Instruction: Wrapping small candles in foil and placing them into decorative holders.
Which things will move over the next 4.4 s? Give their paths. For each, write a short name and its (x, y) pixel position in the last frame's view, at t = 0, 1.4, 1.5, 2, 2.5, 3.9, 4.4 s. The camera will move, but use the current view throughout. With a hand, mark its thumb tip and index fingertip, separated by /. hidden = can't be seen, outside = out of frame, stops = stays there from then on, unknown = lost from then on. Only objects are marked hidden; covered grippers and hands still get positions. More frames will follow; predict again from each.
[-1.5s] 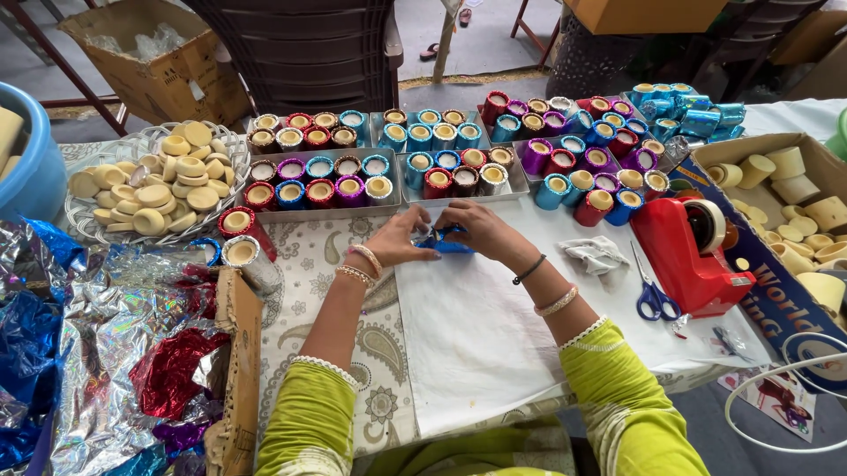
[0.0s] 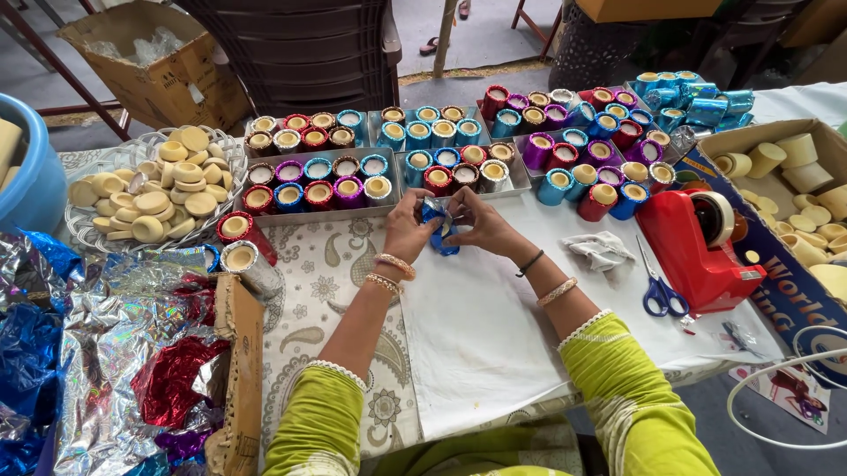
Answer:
left hand: (441, 221)/(431, 196) (438, 216)/(421, 192) (439, 216)/(422, 195) (433, 217)/(418, 188) (431, 216)/(423, 190) (436, 231)/(435, 210) (438, 220)/(438, 213)

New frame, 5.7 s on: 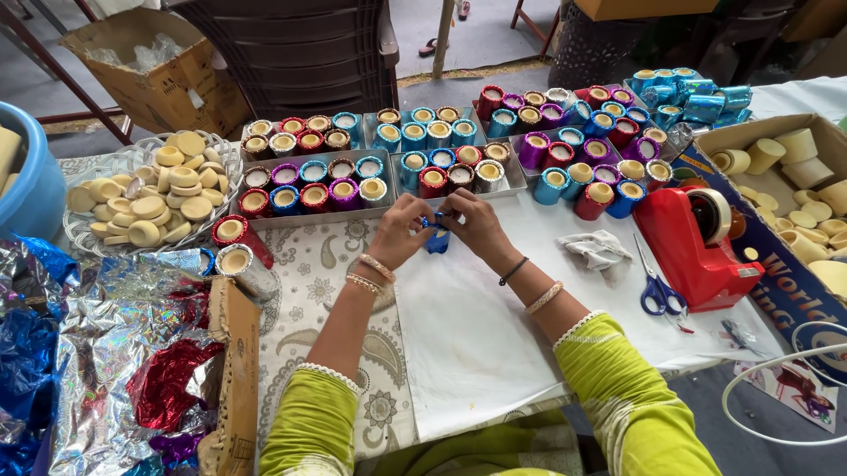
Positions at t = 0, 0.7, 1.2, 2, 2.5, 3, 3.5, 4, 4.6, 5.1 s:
left hand: (432, 229)/(425, 214) (434, 237)/(435, 230) (435, 237)/(434, 210) (435, 237)/(436, 231) (434, 237)/(433, 230) (424, 229)/(432, 221) (430, 238)/(433, 227) stops
right hand: (440, 219)/(442, 211) (443, 225)/(442, 220) (444, 236)/(440, 232) (447, 237)/(442, 227) (446, 237)/(447, 229) (446, 236)/(447, 230) (447, 236)/(442, 217) (447, 236)/(442, 224) (530, 233)/(525, 219) (801, 272)/(801, 270)

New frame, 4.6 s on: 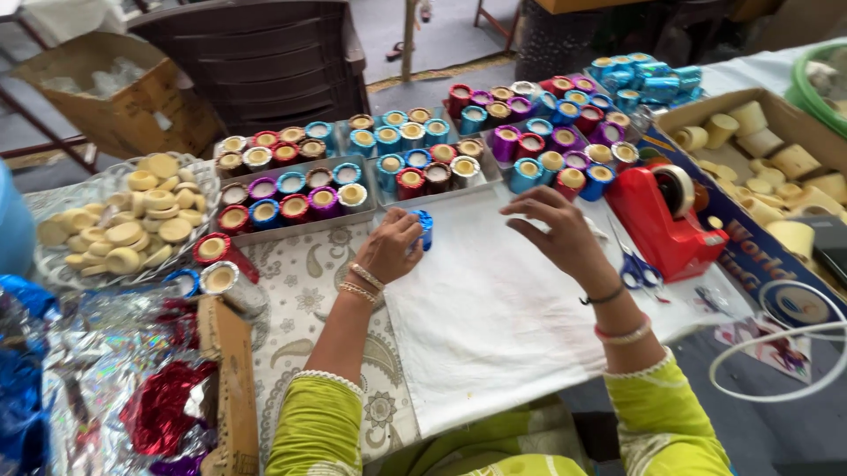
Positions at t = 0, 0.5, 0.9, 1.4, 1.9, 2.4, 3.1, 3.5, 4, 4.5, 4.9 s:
left hand: (420, 241)/(418, 235) (416, 237)/(418, 229) (416, 238)/(415, 232) (418, 240)/(414, 233) (417, 239)/(416, 230) (413, 236)/(411, 230) (418, 239)/(415, 233) (420, 239)/(416, 229) (420, 238)/(417, 222) (419, 236)/(415, 226) (413, 233)/(409, 212)
right hand: (508, 226)/(502, 212) (763, 240)/(764, 238) (696, 219)/(706, 223) (693, 220)/(704, 225) (711, 231)/(721, 232) (702, 259)/(704, 259) (422, 216)/(428, 211) (421, 222)/(424, 215) (421, 223)/(426, 209) (431, 225)/(422, 210) (438, 221)/(431, 214)

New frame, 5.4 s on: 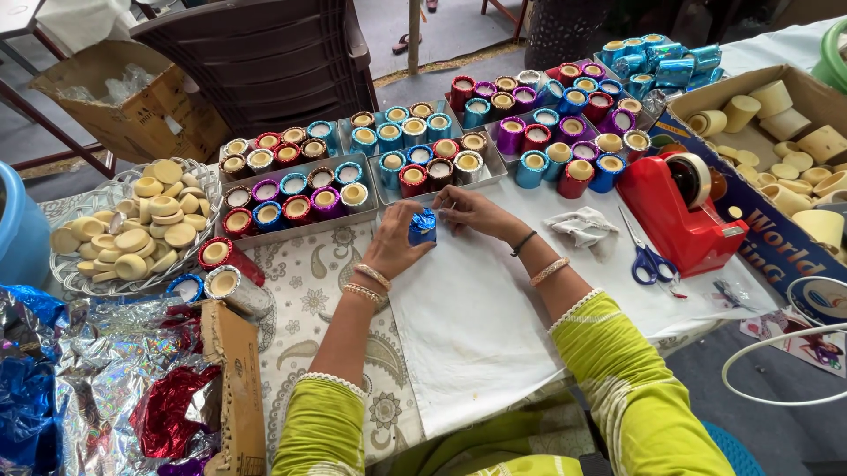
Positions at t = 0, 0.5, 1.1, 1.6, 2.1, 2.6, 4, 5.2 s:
left hand: (430, 243)/(419, 205) (416, 241)/(417, 224) (416, 238)/(412, 224) (418, 234)/(414, 221) (418, 234)/(412, 222) (418, 234)/(412, 220) (423, 237)/(414, 223) (424, 234)/(414, 204)
right hand: (441, 212)/(436, 208) (445, 204)/(446, 199) (740, 203)/(745, 206) (720, 210)/(730, 209) (727, 215)/(736, 208) (731, 234)/(735, 233) (428, 226)/(436, 218) (459, 209)/(450, 201)

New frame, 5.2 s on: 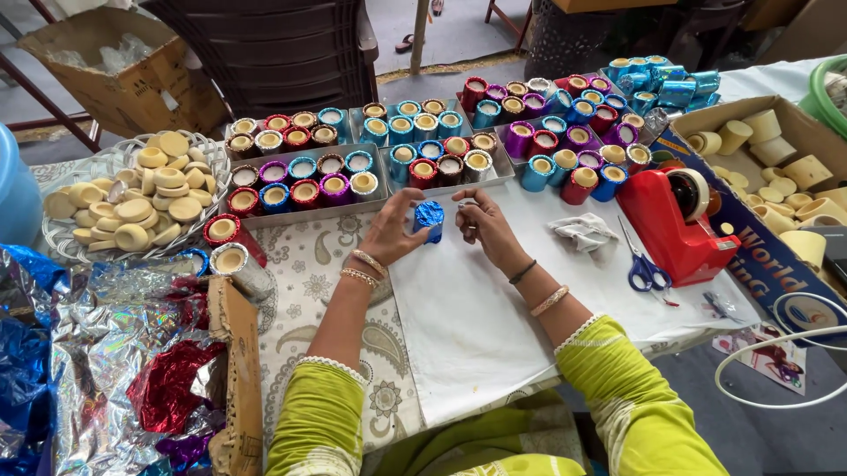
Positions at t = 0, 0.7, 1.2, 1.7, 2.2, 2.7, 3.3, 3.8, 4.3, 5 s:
blue foil-wrapped candle: (427, 221) (434, 215) (433, 228) (437, 230) (441, 233) stops
left hand: (428, 230)/(421, 199) (425, 227)/(423, 195) (420, 236)/(431, 203) (430, 227)/(429, 219) (433, 236)/(436, 219) (433, 228)/(433, 206) (429, 229)/(437, 220) (444, 234)/(441, 227) (439, 229)/(441, 221) (442, 248)/(442, 236)
right hand: (464, 207)/(455, 199) (435, 235)/(442, 188) (453, 230)/(440, 207) (448, 224)/(439, 215) (454, 213)/(455, 202) (457, 213)/(457, 207) (459, 239)/(450, 221) (454, 234)/(453, 227) (446, 233)/(451, 225) (444, 224)/(448, 220)

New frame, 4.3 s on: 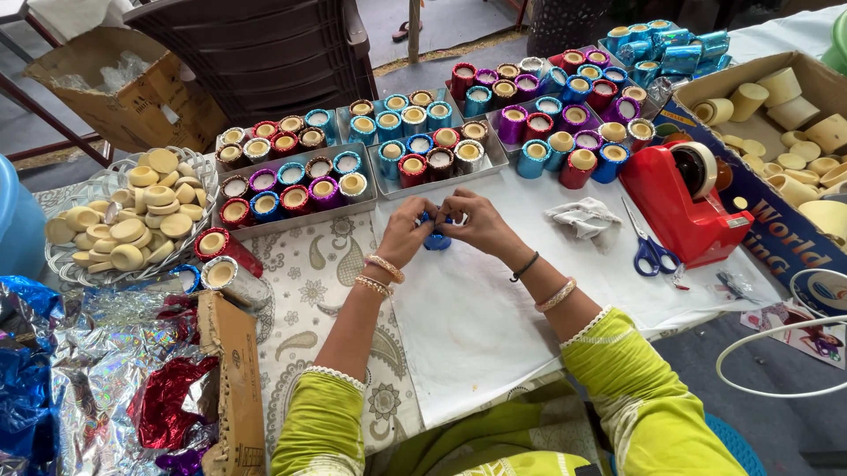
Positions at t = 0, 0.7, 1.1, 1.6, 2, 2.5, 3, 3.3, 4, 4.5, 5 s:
left hand: (433, 225)/(434, 216) (435, 244)/(434, 232) (432, 246)/(434, 234) (430, 235)/(422, 215) (435, 241)/(435, 224) (429, 214)/(430, 201) (431, 221)/(429, 218) (436, 236)/(430, 220) (440, 234)/(426, 231) (438, 234)/(429, 224) (440, 234)/(430, 223)
right hand: (438, 228)/(443, 219) (436, 220)/(440, 214) (442, 239)/(443, 225) (443, 242)/(442, 231) (441, 241)/(441, 228) (442, 242)/(441, 229) (443, 240)/(440, 228) (440, 239)/(438, 224) (447, 211)/(439, 205) (447, 216)/(444, 213) (459, 223)/(450, 215)

